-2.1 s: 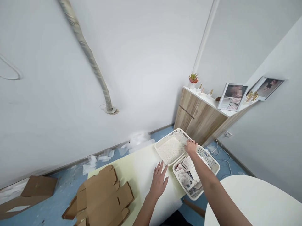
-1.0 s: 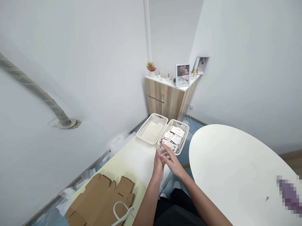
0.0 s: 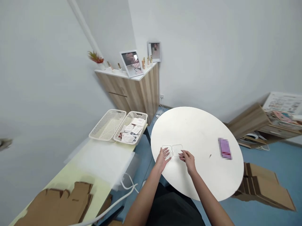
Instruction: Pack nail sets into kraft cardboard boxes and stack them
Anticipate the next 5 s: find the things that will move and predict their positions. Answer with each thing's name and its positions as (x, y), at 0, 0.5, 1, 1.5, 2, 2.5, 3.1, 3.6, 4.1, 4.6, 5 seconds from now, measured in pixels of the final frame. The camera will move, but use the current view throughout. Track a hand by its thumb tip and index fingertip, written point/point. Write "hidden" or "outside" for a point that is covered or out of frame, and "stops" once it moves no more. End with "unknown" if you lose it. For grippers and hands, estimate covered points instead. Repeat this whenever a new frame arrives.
clear plastic hinged case: (172, 151) (173, 153) (173, 153) (173, 153) (173, 153) (175, 153) (175, 150) (181, 147) (182, 146) (196, 137) (199, 139)
press-on nail set card: hidden hidden (128, 137) (125, 133) (150, 138) (170, 152) (173, 152) (181, 147) (181, 146) (196, 137) (199, 139)
left hand: (161, 146)/(167, 148) (148, 148)/(151, 147) (124, 138)/(127, 134) (124, 135)/(125, 130) (152, 142)/(153, 133) (168, 156)/(171, 148) (172, 156)/(171, 146) (177, 159)/(180, 150) (178, 158)/(181, 149) (183, 162)/(178, 147) (181, 156)/(179, 148)
right hand: (182, 150)/(181, 152) (179, 148)/(181, 147) (133, 135)/(132, 134) (131, 134)/(128, 135) (160, 138)/(156, 136) (186, 155)/(185, 153) (183, 149)/(181, 148) (183, 159)/(180, 151) (182, 153)/(182, 146) (198, 142)/(197, 137) (187, 143)/(186, 137)

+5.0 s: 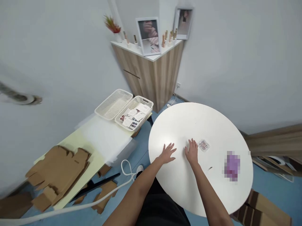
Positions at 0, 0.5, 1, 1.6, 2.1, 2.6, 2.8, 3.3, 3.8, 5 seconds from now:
clear plastic hinged case: (204, 146) (204, 146) (204, 146) (204, 146) (204, 146) (204, 146) (203, 143) (201, 143) (183, 153) (178, 153)
press-on nail set card: (204, 146) (204, 146) (204, 146) (204, 146) (204, 146) (204, 146) (203, 143) (201, 143) (183, 153) hidden
white foam wrapping sheet: (107, 138) (107, 138) (107, 138) (100, 140) (106, 148) (172, 158) (179, 153) (187, 150) (187, 150) (180, 152)
left hand: (175, 158)/(177, 149) (118, 160)/(115, 151) (110, 157)/(112, 152) (100, 151)/(104, 152) (127, 160)/(132, 157) (168, 169)/(175, 164) (174, 169)/(181, 159) (180, 169)/(184, 157) (172, 168)/(175, 165) (174, 160)/(181, 158)
right hand: (187, 147)/(188, 140) (138, 154)/(135, 148) (117, 156)/(115, 150) (113, 157)/(114, 149) (133, 148)/(134, 151) (189, 148)/(186, 148) (196, 145)/(197, 140) (203, 150)/(207, 142) (186, 160)/(188, 149) (185, 157)/(185, 159)

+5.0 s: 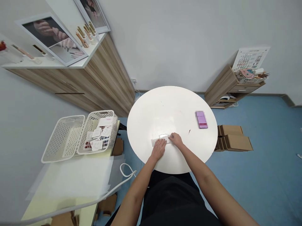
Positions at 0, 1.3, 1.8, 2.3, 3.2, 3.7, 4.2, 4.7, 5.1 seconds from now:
white foam wrapping sheet: (161, 137) (164, 138) (162, 137) (164, 134) (162, 136) (160, 139) (162, 132) stops
left hand: (162, 146)/(166, 141) (162, 145)/(164, 137) (160, 141)/(161, 139) (159, 137)/(160, 129) (160, 143)/(162, 135) (155, 144)/(156, 143) (164, 140)/(166, 140) (164, 145)/(167, 138) (161, 136)/(164, 132)
right hand: (170, 137)/(171, 138) (169, 143)/(166, 139) (167, 139)/(166, 138) (168, 133)/(169, 129) (167, 142)/(163, 140) (168, 142)/(163, 136) (168, 141)/(164, 132) (169, 137)/(163, 132) (172, 134)/(167, 128)

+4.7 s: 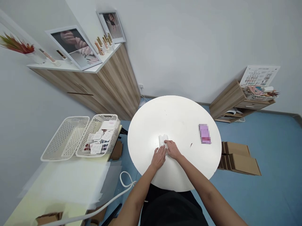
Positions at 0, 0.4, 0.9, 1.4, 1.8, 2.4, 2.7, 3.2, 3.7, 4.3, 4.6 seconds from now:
white foam wrapping sheet: (163, 142) (164, 142) (163, 137) (166, 134) (166, 130) stops
kraft cardboard box blank: (49, 220) (49, 220) (49, 220) (49, 220) (49, 220) (49, 220) outside outside outside outside (150, 171)
left hand: (164, 156)/(167, 149) (161, 146)/(165, 143) (161, 137)/(161, 132) (148, 158)/(147, 151) outside outside outside outside outside outside (136, 198)/(141, 186)
right hand: (169, 149)/(164, 142) (173, 146)/(168, 139) (171, 149)/(164, 139) (166, 146)/(161, 140) (116, 185)/(109, 182) outside outside outside outside outside (167, 173)/(157, 167)

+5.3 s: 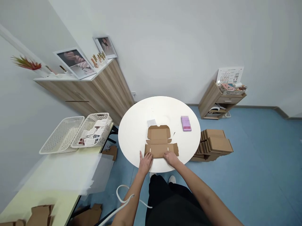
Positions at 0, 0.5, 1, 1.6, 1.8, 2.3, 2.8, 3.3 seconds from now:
left hand: (151, 158)/(155, 155) (157, 156)/(160, 155) (155, 155)/(157, 155) (156, 152)/(156, 138) (156, 154)/(156, 139) stops
right hand: (166, 156)/(165, 158) (168, 139)/(169, 137) (166, 136)/(167, 135) (167, 140)/(167, 140) (167, 143)/(167, 144) (171, 148)/(173, 151) (169, 146)/(170, 145) (171, 142)/(169, 147)

